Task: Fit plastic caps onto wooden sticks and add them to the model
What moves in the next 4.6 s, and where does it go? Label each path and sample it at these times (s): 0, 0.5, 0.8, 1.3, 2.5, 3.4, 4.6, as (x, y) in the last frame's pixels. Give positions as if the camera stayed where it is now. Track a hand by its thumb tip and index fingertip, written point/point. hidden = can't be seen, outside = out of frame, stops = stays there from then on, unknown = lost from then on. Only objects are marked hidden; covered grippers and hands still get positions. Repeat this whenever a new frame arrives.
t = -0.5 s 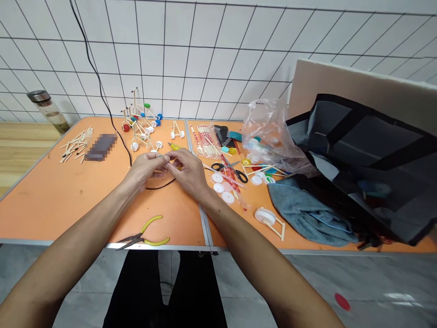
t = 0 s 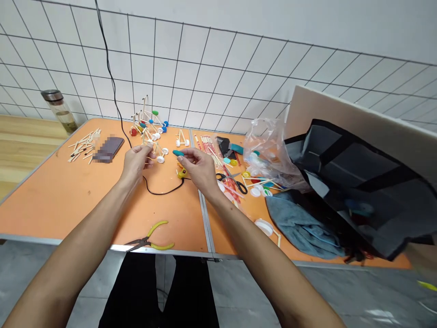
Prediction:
teal plastic bottle cap: (178, 153) (163, 137) (159, 139) stops
left hand: (154, 143)/(151, 150) (151, 150)/(150, 153) (154, 151)/(152, 154) stops
right hand: (177, 156)/(176, 154) (161, 139)/(161, 139) (158, 141)/(158, 141) (157, 142)/(157, 142) (158, 142)/(157, 143) (158, 141)/(159, 138) (156, 140)/(154, 142)

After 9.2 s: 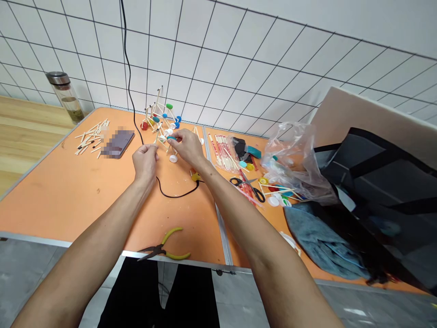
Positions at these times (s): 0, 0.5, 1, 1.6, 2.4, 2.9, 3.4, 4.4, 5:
left hand: (156, 147)/(155, 150) (157, 146)/(155, 151) (158, 146)/(157, 150) (152, 143)/(152, 145) (123, 134)/(124, 138) (129, 136)/(131, 140) (148, 138)/(149, 145) (152, 144)/(150, 152) (150, 160)/(149, 167)
right hand: (168, 139)/(167, 142) (175, 130)/(172, 136) (169, 138)/(167, 139) (201, 126)/(200, 125) (225, 157)/(218, 154) (219, 158)/(210, 153) (230, 156)/(222, 153) (208, 164)/(198, 162) (174, 150)/(175, 142)

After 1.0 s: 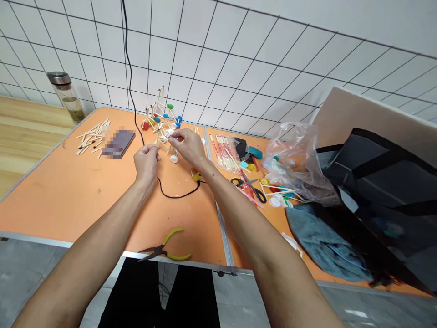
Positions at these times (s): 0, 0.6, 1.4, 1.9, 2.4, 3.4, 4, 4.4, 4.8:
left hand: (158, 146)/(157, 150) (153, 144)/(153, 146) (124, 134)/(125, 138) (130, 136)/(131, 140) (149, 138)/(150, 145) (153, 144)/(151, 152) (151, 161)/(150, 167) (153, 161)/(152, 169) (153, 161)/(153, 168)
right hand: (170, 138)/(168, 139) (203, 126)/(201, 125) (227, 157)/(219, 154) (220, 158)/(211, 153) (232, 157)/(223, 153) (209, 165)/(199, 162) (175, 150)/(176, 142) (169, 151)/(170, 142) (167, 151)/(169, 146)

